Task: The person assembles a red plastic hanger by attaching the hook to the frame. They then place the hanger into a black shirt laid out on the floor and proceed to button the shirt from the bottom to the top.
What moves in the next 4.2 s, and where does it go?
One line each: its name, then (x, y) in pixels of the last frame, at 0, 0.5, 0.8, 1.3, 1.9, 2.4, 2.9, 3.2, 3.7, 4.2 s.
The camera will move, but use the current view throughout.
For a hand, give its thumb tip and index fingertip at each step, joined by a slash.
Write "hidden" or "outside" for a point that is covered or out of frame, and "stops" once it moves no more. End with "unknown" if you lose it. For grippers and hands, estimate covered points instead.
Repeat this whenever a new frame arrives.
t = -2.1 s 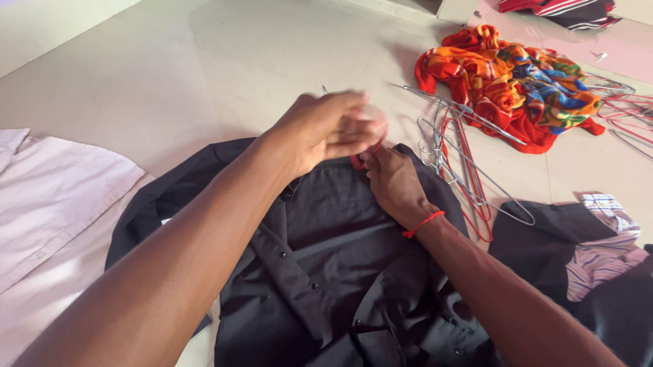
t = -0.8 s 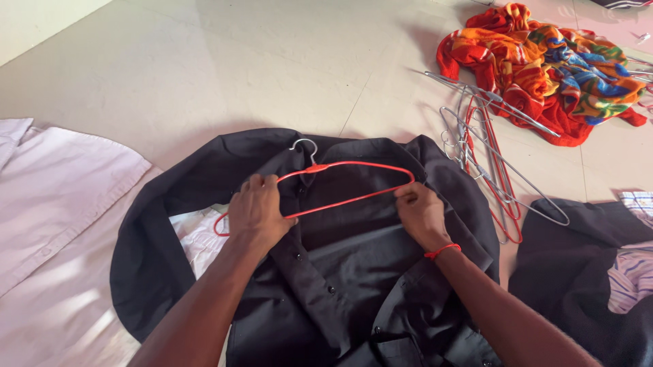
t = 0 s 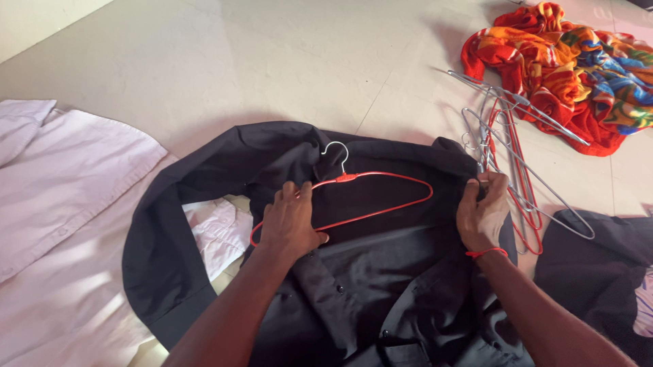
red hanger with metal hook: (347, 197) (384, 173) (392, 166) (387, 173) (384, 173) (382, 174) (382, 158) stops
black button-up shirt: (357, 255) (366, 237) (372, 235) (369, 237) (361, 238) (358, 236) (364, 232) (363, 231) (366, 242) (368, 294)
left hand: (323, 240)/(307, 187) (353, 196)/(353, 158) (352, 176)/(349, 145) (334, 179)/(320, 168) (334, 157)/(325, 162) (324, 177)/(316, 172) (363, 158)/(353, 158) (367, 179)/(348, 149) (309, 205)/(301, 184) outside
right hand: (475, 181)/(484, 178) (432, 192)/(440, 191) (427, 200)/(440, 199) (425, 212)/(433, 195) (367, 201)/(367, 194) (371, 206)/(369, 200) (375, 188)/(366, 180) (371, 193)/(364, 181) (424, 214)/(436, 193) (404, 365)/(410, 351)

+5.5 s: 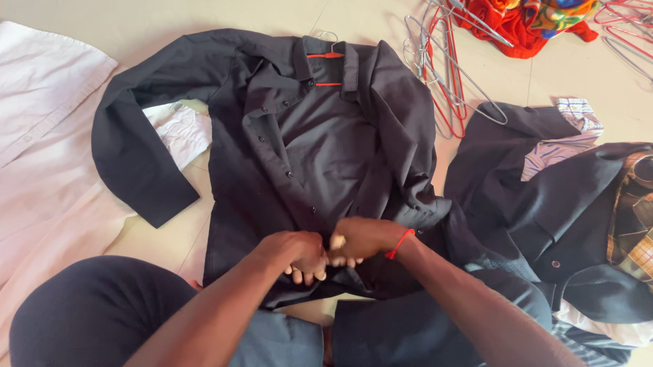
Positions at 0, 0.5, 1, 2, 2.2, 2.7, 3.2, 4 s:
left hand: (322, 276)/(316, 277) (301, 215)/(286, 211) (290, 207)/(290, 201) (328, 200)/(323, 201) (331, 208)/(324, 211) (337, 204)/(331, 205) (334, 199)/(329, 202) (339, 184)/(335, 182)
right hand: (330, 262)/(339, 264) (337, 210)/(360, 213) (360, 201)/(362, 205) (367, 204)/(377, 198) (363, 195)/(369, 179) (342, 187)/(360, 211) (358, 193)/(364, 200) (361, 185)/(363, 195)

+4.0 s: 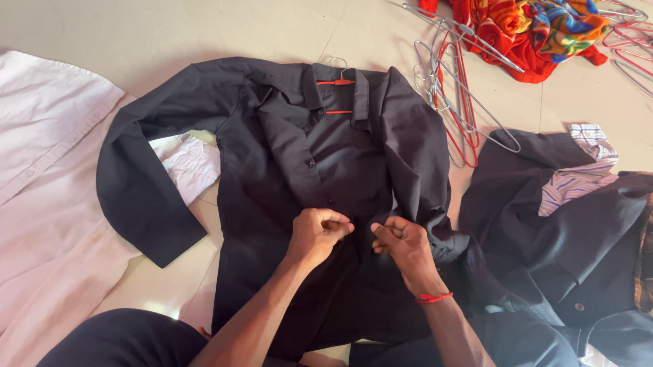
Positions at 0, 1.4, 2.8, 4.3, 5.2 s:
left hand: (351, 225)/(347, 221) (350, 228)/(353, 231) (353, 227)/(354, 227) (353, 235)/(352, 237) (350, 277)/(344, 269)
right hand: (375, 226)/(377, 235) (364, 231)/(361, 236) (364, 231)/(363, 234) (362, 238)/(360, 242) (353, 225)/(357, 224)

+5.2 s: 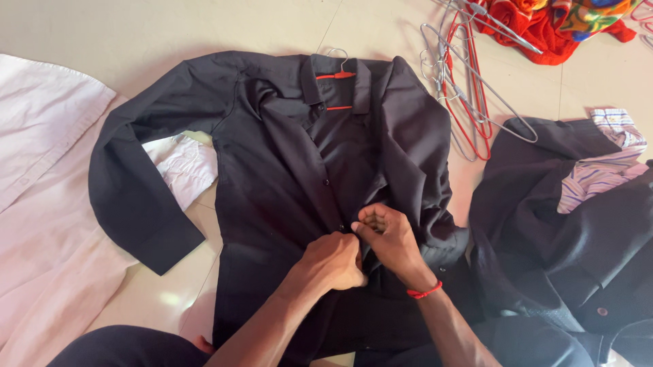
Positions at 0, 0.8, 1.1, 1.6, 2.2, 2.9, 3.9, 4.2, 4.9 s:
left hand: (353, 279)/(347, 270) (342, 227)/(333, 226) (337, 233)/(330, 236) (344, 228)/(345, 230) (342, 228)/(343, 231) (341, 226)/(341, 227) (348, 220)/(347, 219) (349, 220)/(343, 223) (355, 214)/(349, 216)

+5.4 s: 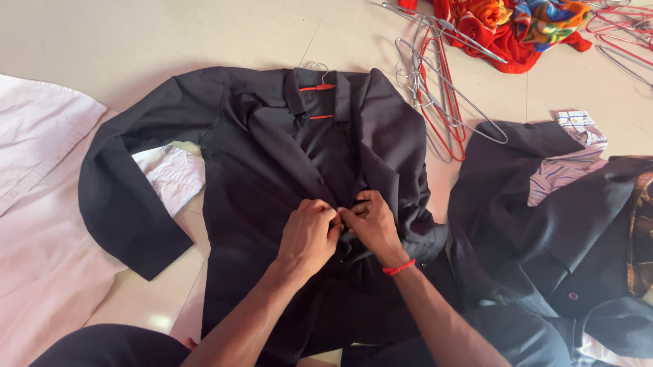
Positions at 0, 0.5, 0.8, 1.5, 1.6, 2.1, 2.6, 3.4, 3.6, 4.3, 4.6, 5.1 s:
black button-up shirt: (313, 202) (315, 208) (322, 210) (320, 212) (321, 212) (321, 210) (324, 208) (324, 209) (324, 208) (318, 202) stops
left hand: (337, 227)/(335, 220) (334, 236)/(333, 234) (316, 204)/(316, 199) (321, 189)/(326, 190) (324, 189)/(329, 190) (328, 188)/(329, 191) (327, 191)/(330, 190) (328, 187)/(330, 190) (329, 187)/(329, 191) (339, 209)/(333, 215) (343, 211)/(330, 208) (309, 179)/(302, 174)
right hand: (341, 208)/(357, 198) (362, 172)/(364, 176) (347, 178)/(345, 183) (336, 189)/(338, 197) (336, 189)/(339, 198) (341, 191)/(338, 197) (336, 191)/(334, 190) (337, 191)/(336, 192) (338, 189)/(337, 189) (356, 166)/(374, 162) (345, 187)/(363, 170) (364, 159)/(367, 174)

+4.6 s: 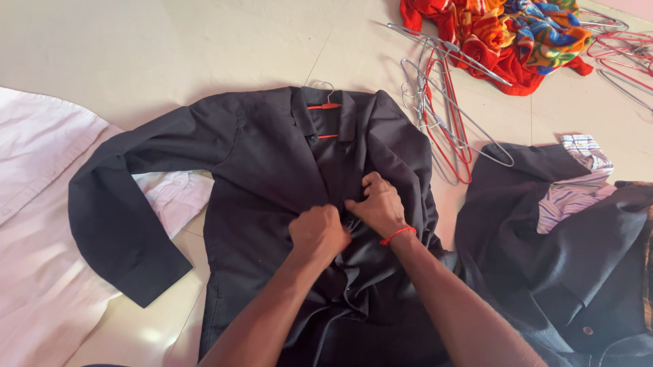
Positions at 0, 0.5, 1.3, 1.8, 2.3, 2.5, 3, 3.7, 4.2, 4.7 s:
left hand: (345, 231)/(332, 227) (311, 197)/(304, 191) (299, 205)/(295, 191) (303, 193)/(297, 187) (313, 171)/(308, 168) (324, 173)/(323, 171) (319, 168)/(321, 167) (326, 176)/(326, 177) (324, 175)/(325, 173) (328, 181)/(328, 179)
right hand: (347, 205)/(366, 188) (368, 176)/(370, 191) (364, 193)/(361, 198) (370, 185)/(363, 186) (355, 185)/(359, 190) (356, 167)/(361, 171) (332, 171)/(330, 170) (335, 188)/(331, 179) (342, 195)/(331, 180) (344, 198)/(333, 177)

